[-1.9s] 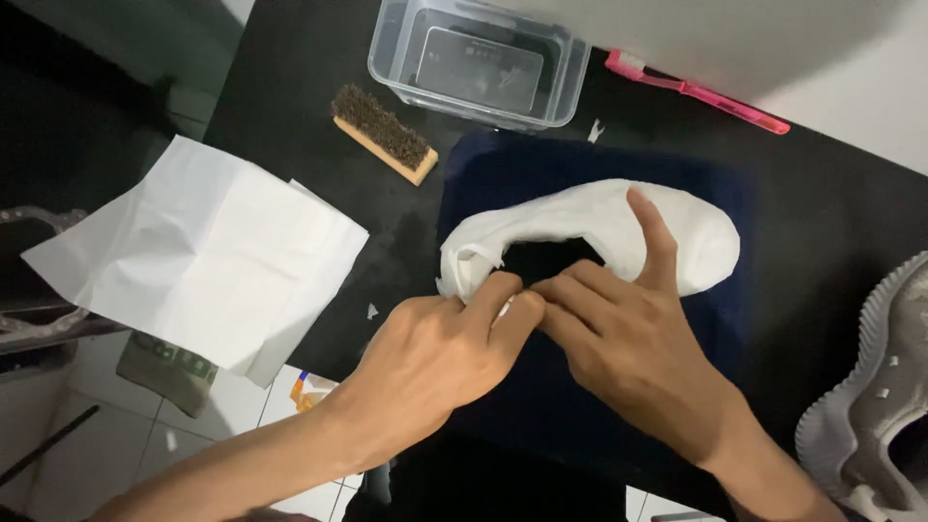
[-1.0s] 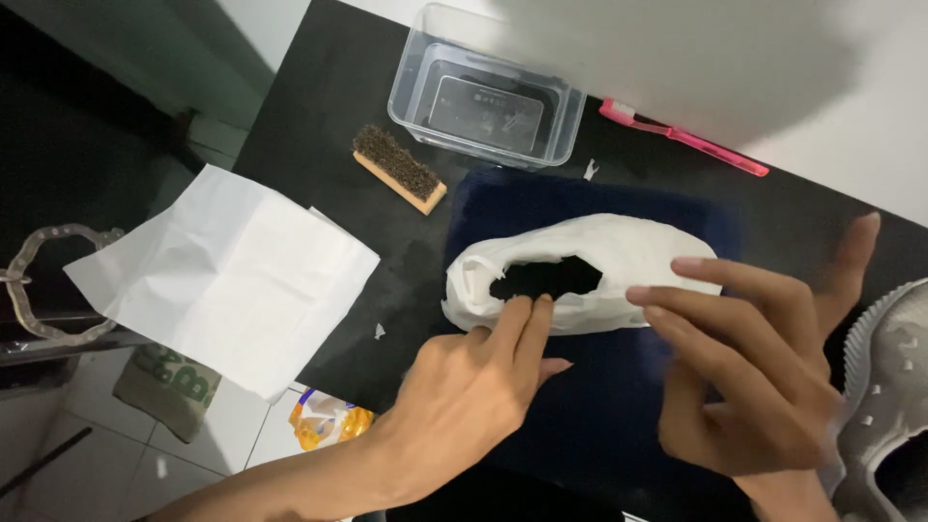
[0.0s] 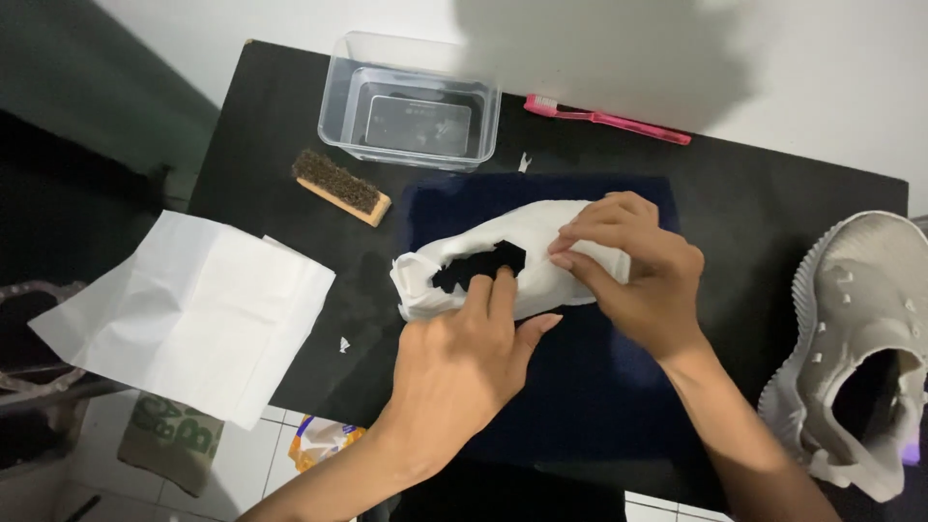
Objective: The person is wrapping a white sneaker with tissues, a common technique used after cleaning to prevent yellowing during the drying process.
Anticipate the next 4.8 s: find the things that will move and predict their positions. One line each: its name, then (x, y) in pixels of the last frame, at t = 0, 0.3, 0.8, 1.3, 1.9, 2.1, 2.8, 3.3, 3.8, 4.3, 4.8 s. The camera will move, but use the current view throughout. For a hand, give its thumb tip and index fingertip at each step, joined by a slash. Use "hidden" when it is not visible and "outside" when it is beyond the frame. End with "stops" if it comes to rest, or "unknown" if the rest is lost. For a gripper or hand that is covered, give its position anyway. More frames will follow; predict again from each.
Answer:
left hand: (556, 316)/(501, 280) (555, 322)/(503, 289) (499, 304)/(506, 276) (541, 315)/(511, 287) (518, 317)/(504, 253) (516, 323)/(512, 260) (451, 341)/(385, 357) (458, 333)/(421, 243) (449, 352)/(399, 240) (385, 327)/(362, 235) (417, 386)/(390, 321)
right hand: (553, 252)/(560, 245) (558, 229)/(566, 214) (575, 306)/(544, 290) (598, 234)/(561, 214) (643, 279)/(614, 254) (587, 389)/(493, 368) (637, 387)/(552, 331) (600, 368)/(533, 316) (582, 376)/(512, 329) (625, 382)/(577, 330) (593, 366)/(553, 348)

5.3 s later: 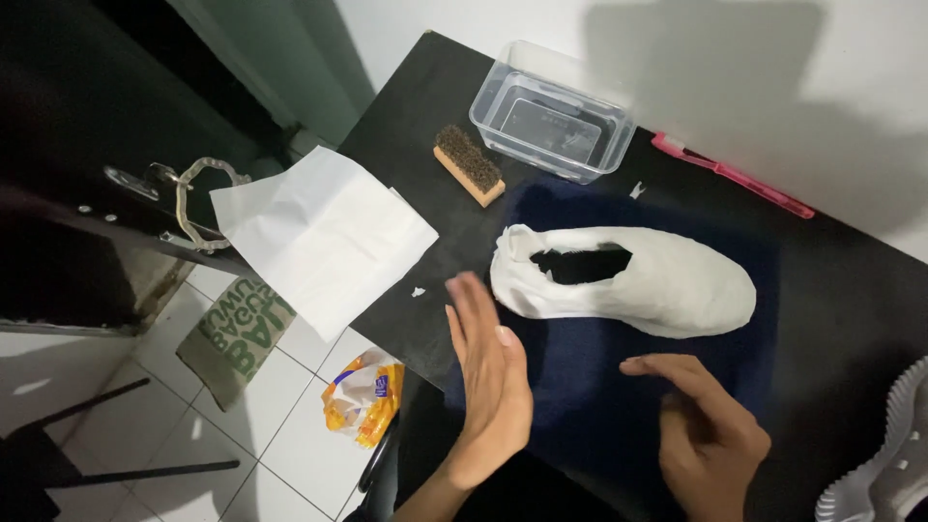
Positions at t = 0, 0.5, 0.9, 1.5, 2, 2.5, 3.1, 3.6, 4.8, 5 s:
left hand: (501, 331)/(470, 277) (536, 333)/(487, 271) (505, 334)/(472, 270) (491, 311)/(501, 232) (478, 277)/(530, 235) (508, 258)/(531, 204) (513, 265)/(531, 228) (502, 257)/(545, 228) (483, 204)/(527, 267) (474, 202)/(547, 269)
right hand: (673, 396)/(636, 367) (669, 399)/(639, 372) (657, 390)/(637, 361) (651, 381)/(625, 360) (657, 378)/(622, 352) (543, 245)/(535, 230) (548, 238)/(532, 230) (545, 259)/(537, 267) (644, 372)/(627, 345) (652, 369)/(632, 349)

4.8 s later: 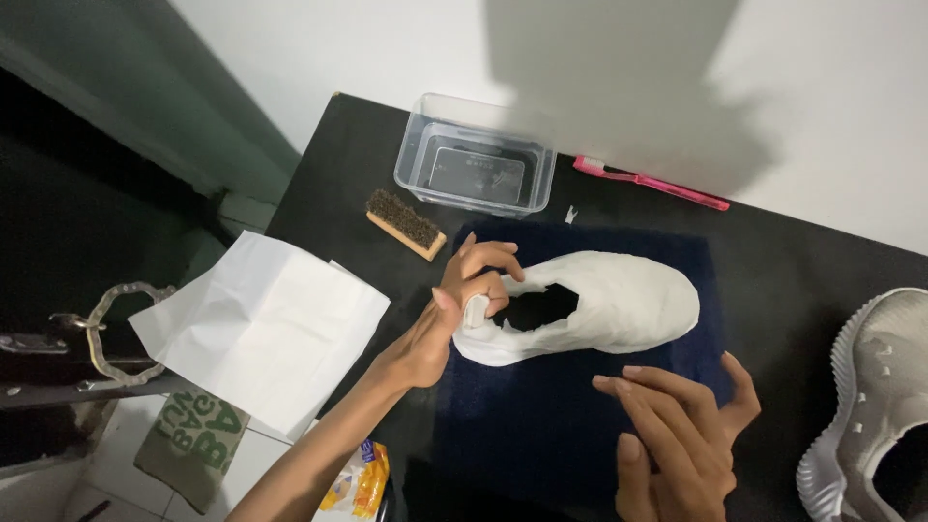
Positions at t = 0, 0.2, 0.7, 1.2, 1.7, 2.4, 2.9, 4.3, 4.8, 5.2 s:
tissue-wrapped white sneaker: (580, 304) (580, 304) (580, 304) (580, 304) (580, 304) (575, 304) (571, 305) (606, 298) (588, 308) (588, 308)
left hand: (433, 291)/(491, 327) (424, 291)/(511, 329) (446, 305)/(520, 257) (455, 342)/(462, 293) (459, 429)/(466, 304) (508, 376)/(490, 272) (501, 372)/(476, 277) (600, 430)/(497, 347) (510, 492)/(457, 400) (395, 413)/(389, 409)
right hand: (625, 422)/(604, 390) (632, 415)/(609, 392) (541, 404)/(536, 372) (505, 378)/(515, 324) (536, 394)/(545, 349) (701, 293)/(725, 272) (700, 284)/(720, 265) (647, 165)/(651, 188) (630, 103)/(622, 85) (209, 253)/(188, 241)

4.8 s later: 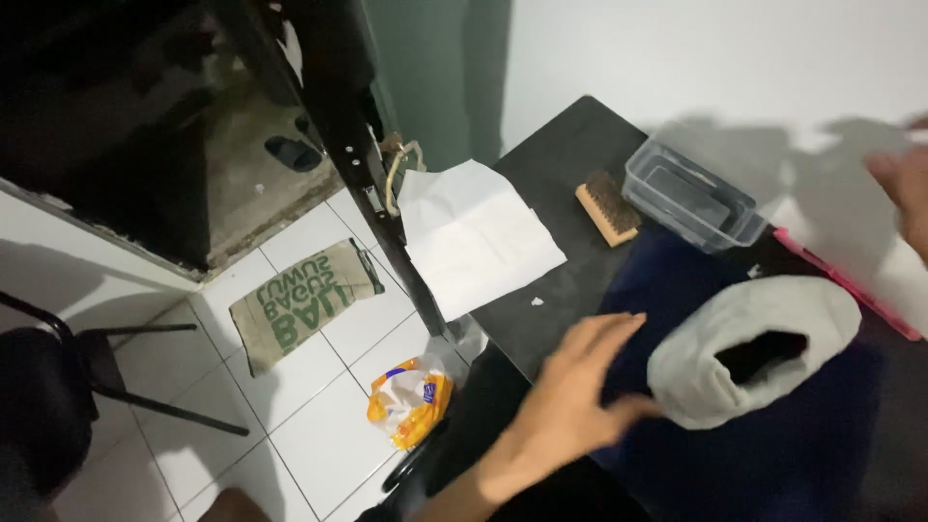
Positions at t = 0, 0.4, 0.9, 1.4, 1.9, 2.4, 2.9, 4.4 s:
white tissue sheet: (476, 236) (476, 236) (471, 213) (466, 212) (451, 183) (450, 213) (468, 172) (717, 12)
left hand: (659, 405)/(643, 318) (574, 311)/(570, 307) (570, 292)/(566, 288) (483, 267)/(410, 256) (441, 221)/(425, 209) (450, 221)/(419, 184) (444, 225)/(433, 190) outside
right hand: (849, 197)/(847, 180) (500, 137)/(487, 125) (444, 181)/(454, 155) (502, 170)/(489, 171) (476, 163)/(498, 170) (479, 196)/(470, 197) (469, 110)/(460, 113) outside

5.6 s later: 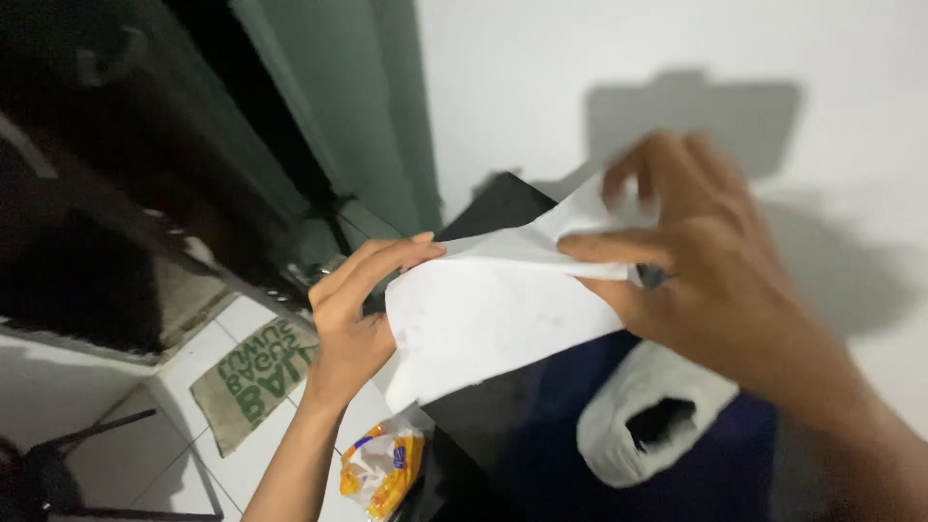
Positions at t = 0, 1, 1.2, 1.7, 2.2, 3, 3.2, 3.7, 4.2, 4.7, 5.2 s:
white tissue sheet: (508, 302) (551, 244) (549, 259) (540, 275) (572, 220) (561, 219) (562, 226) (565, 227) (598, 254) (634, 237) (649, 236)
left hand: (439, 283)/(429, 247) (475, 232)/(485, 199) (456, 247)/(503, 228) (498, 280)/(492, 253) (543, 209)/(555, 169) (557, 197)/(576, 163) (558, 198)/(578, 164) (565, 207)/(581, 172) (569, 212)/(564, 159) (649, 232)/(656, 163) (655, 212)/(663, 194)
right hand: (584, 280)/(558, 249) (619, 216)/(639, 169) (605, 232)/(622, 188) (614, 266)/(617, 258) (603, 250)/(613, 236) (576, 249)/(576, 241) (575, 248)/(577, 237) (574, 255)/(580, 239) (641, 274)/(648, 252) (672, 238)/(654, 206) (696, 227)/(672, 173)

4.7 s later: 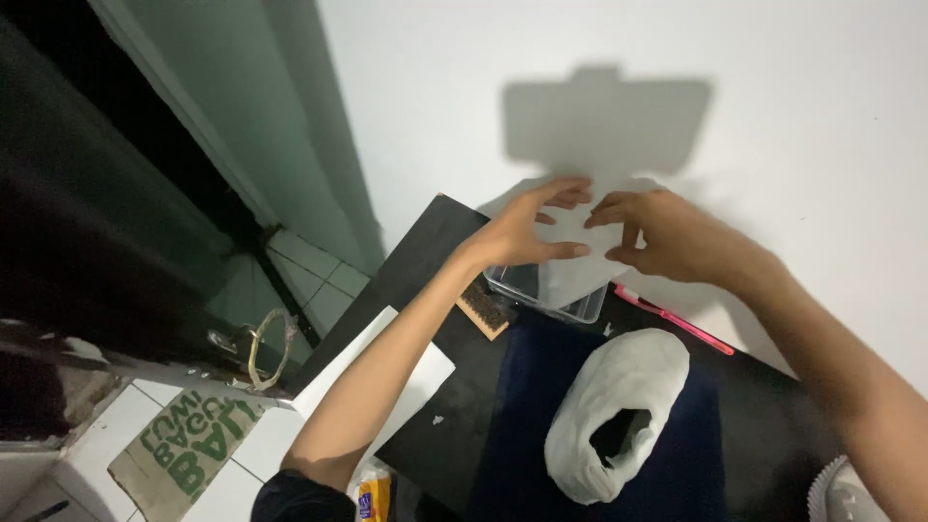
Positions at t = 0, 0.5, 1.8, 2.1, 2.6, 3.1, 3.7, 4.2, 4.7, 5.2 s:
white tissue sheet: (577, 257) (591, 257) (595, 245) (605, 257) (609, 295) (609, 260) (566, 266) (570, 297) (570, 298) (564, 248)
left hand: (591, 252)/(587, 183) (594, 234)/(599, 216) (592, 206)/(589, 196) (600, 216)/(600, 201) (670, 225)/(667, 211) (638, 259)/(633, 200) (607, 255)/(607, 197) (580, 306)/(577, 277) (594, 291)/(572, 269) (593, 217)/(585, 190)
right hand: (612, 255)/(591, 225) (633, 243)/(604, 193) (628, 244)/(633, 218) (642, 246)/(639, 221) (648, 231)/(650, 216) (650, 210)/(664, 189) (621, 230)/(615, 213) (605, 285)/(601, 272) (604, 271)/(595, 249) (566, 297)/(578, 286)

